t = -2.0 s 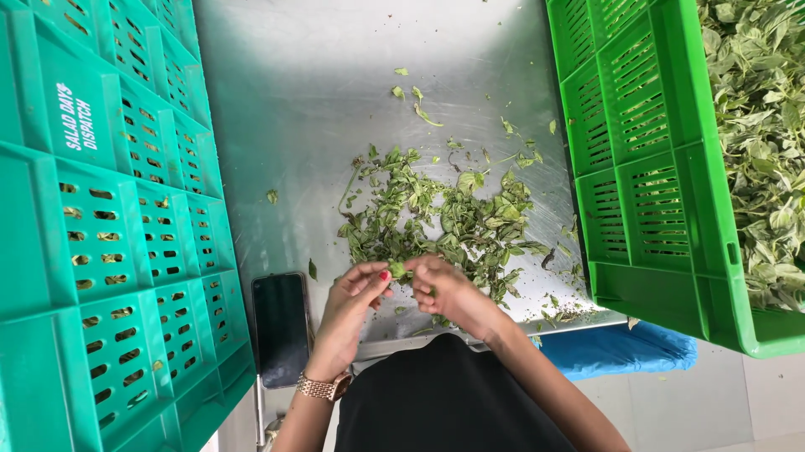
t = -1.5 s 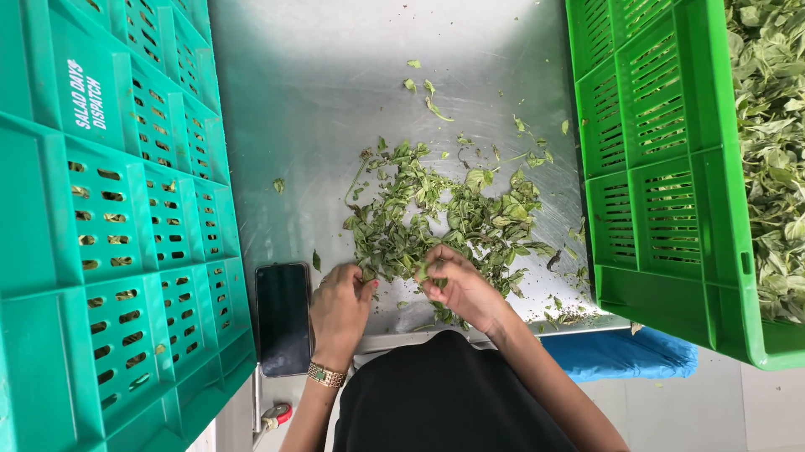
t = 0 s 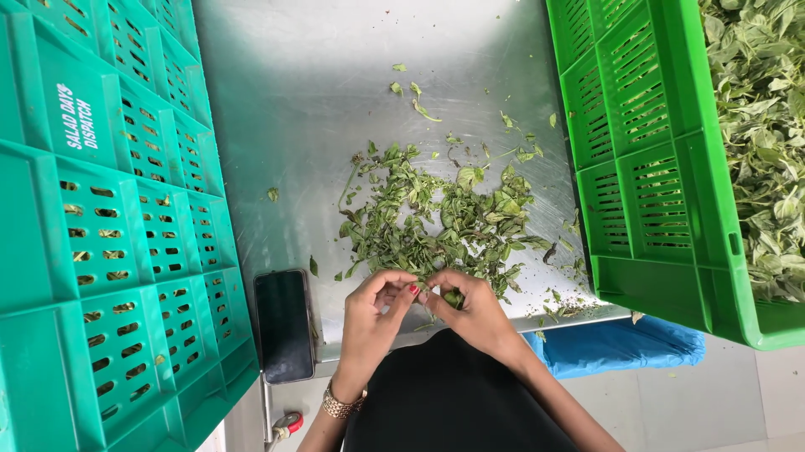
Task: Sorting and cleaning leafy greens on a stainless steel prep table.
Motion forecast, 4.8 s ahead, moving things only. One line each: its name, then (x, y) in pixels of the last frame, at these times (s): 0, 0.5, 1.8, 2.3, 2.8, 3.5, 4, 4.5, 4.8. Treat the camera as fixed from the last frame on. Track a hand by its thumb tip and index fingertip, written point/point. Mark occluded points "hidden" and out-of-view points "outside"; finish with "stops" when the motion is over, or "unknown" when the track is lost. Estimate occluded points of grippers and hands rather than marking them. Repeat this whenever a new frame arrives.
leafy sprig with pale stem: (423, 285) (430, 281) (501, 327) (684, 359) hidden hidden hidden hidden hidden
left hand: (412, 290)/(413, 278) (419, 293)/(414, 299) (498, 337)/(497, 348) (448, 305)/(454, 279) (408, 274)/(412, 266) (428, 297)/(432, 279) (415, 275)/(425, 250) (389, 274)/(387, 247) (424, 262)/(429, 244)
right hand: (424, 301)/(426, 292) (431, 299)/(432, 296) (624, 367)/(639, 354) (671, 387)/(664, 368) (669, 283)/(698, 260) (474, 302)/(468, 294) unknown

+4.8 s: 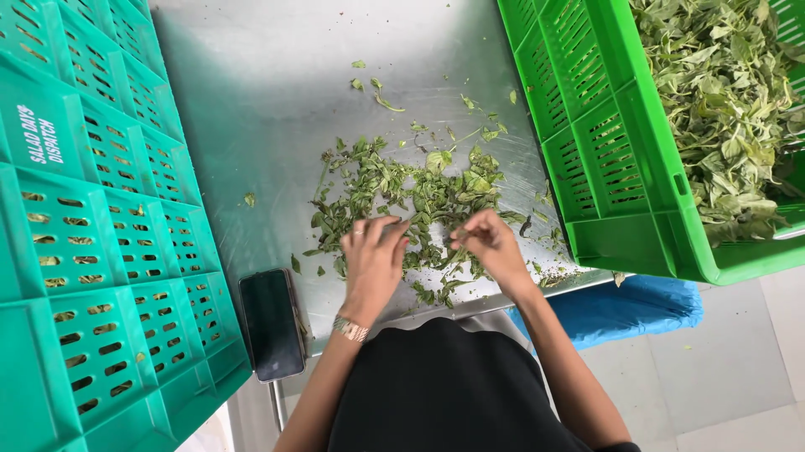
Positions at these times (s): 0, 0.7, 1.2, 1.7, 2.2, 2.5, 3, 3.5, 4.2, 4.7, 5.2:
small basil sprig: hidden (429, 236) (480, 233) hidden hidden hidden hidden hidden hidden hidden hidden
green basil leaf: hidden hidden hidden hidden hidden hidden (446, 256) (781, 180) hidden hidden hidden
left hand: (398, 240)/(401, 222) (416, 249)/(424, 242) (433, 262)/(442, 255) (416, 225)/(421, 212) (413, 213)/(415, 201) (414, 215)/(419, 206) (437, 263)/(443, 259) (399, 279)/(412, 265) (305, 309)/(273, 282) (304, 309)/(271, 280) (315, 311)/(283, 278)
right hand: (461, 240)/(465, 233) (454, 245)/(441, 232) (483, 239)/(483, 235) outside/(801, 145) (523, 236)/(515, 224) (477, 250)/(470, 235) (457, 259)/(455, 248) (780, 198)/(804, 179) (690, 215)/(710, 197) (684, 214)/(704, 195) (687, 209)/(705, 191)

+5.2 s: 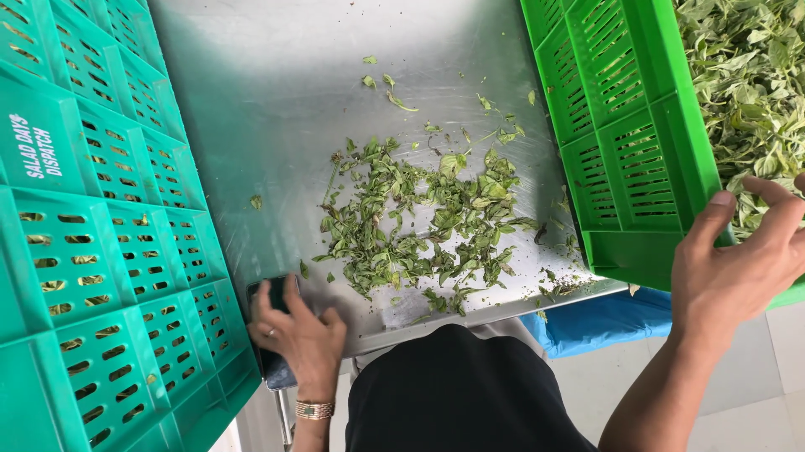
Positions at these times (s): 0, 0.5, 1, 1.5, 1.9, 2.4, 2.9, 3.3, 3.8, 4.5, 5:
small dark green leaf: hidden hidden (424, 272) (464, 263) (475, 271) hidden hidden hidden hidden hidden hidden
thin basil sprig: hidden hidden hidden hidden hidden hidden hidden (453, 229) (479, 258) (478, 277) (500, 334)
left hand: (321, 312)/(288, 278) (383, 262)/(381, 252) (427, 277)/(425, 271) (437, 290)/(437, 285) (429, 268)/(442, 266) (436, 257)/(451, 253) (454, 252)/(451, 238) (445, 247)/(446, 242) (470, 266)/(475, 264) (479, 285)/(483, 281) (494, 327)/(492, 341)
right hand: (718, 223)/(740, 204) (697, 227)/(708, 214) (431, 281)/(433, 267) (478, 257)/(468, 256) (480, 266)/(471, 258) (562, 324)/(555, 312) (508, 246)/(515, 241) (518, 253)/(523, 246) (491, 254)/(490, 256) (496, 284)/(487, 276) (516, 317)/(499, 322)

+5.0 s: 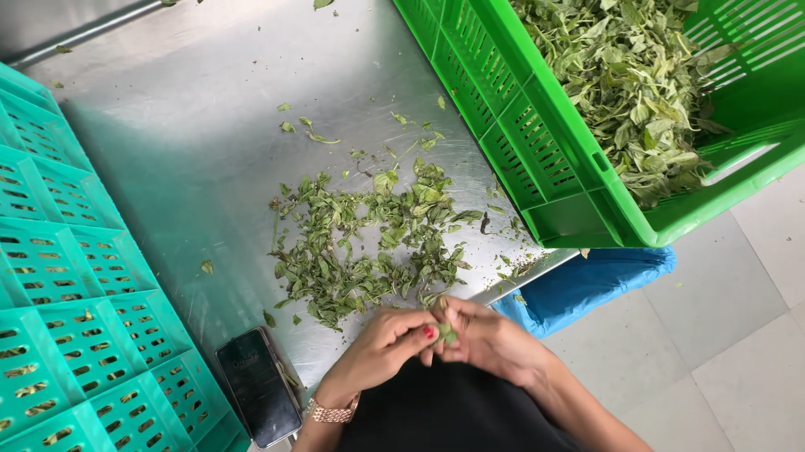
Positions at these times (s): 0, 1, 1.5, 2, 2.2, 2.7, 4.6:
thin basil sprig: (443, 330) (416, 310) (571, 272) hidden hidden hidden hidden
broad light green leaf: (384, 181) (384, 181) (384, 181) (390, 167) (403, 193) (676, 88) hidden
left hand: (434, 325)/(440, 338) (418, 320)/(425, 305) (378, 252)/(386, 239) (379, 179)/(378, 172) (395, 206)/(395, 197) (346, 262)/(344, 247) (288, 299)/(284, 289)
right hand: (452, 310)/(440, 319) (424, 331)/(416, 315) (567, 290)/(570, 273) (428, 203)/(426, 195) (413, 201)/(413, 186) (653, 125)/(664, 123) unknown

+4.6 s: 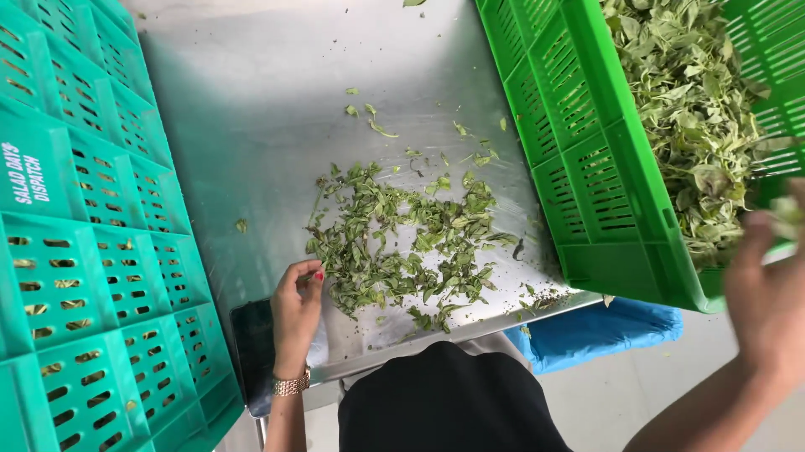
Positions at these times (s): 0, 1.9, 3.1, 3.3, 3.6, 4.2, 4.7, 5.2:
small basil leaf: hidden hidden (403, 271) (464, 274) hidden hidden hidden hidden
left hand: (320, 274)/(318, 264) (324, 257)/(320, 248) (398, 278)/(405, 271) (417, 294)/(433, 288) (379, 291)/(382, 271) (384, 249)/(388, 225) (395, 244)/(401, 234) (399, 239)/(398, 235)

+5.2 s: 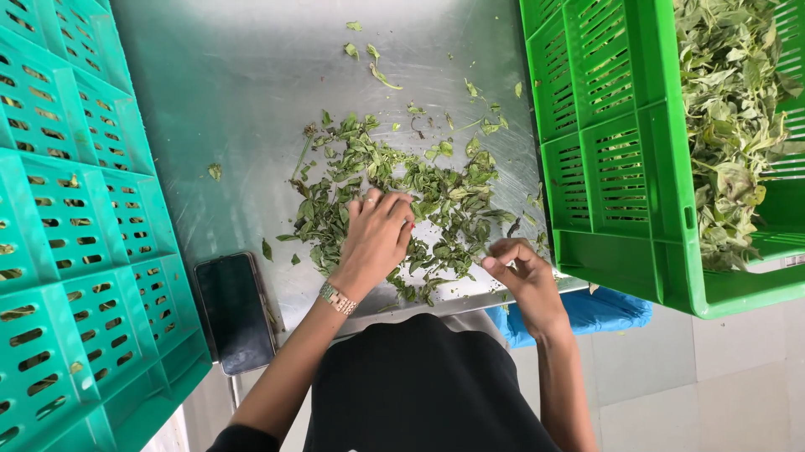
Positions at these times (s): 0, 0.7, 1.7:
small oval green leaf: hidden (458, 252) (685, 296)
left hand: (408, 226)/(406, 222) (443, 252)/(448, 242) (502, 292)/(497, 283)
right hand: (487, 260)/(499, 265) (481, 239)/(456, 242) (683, 300)/(664, 286)

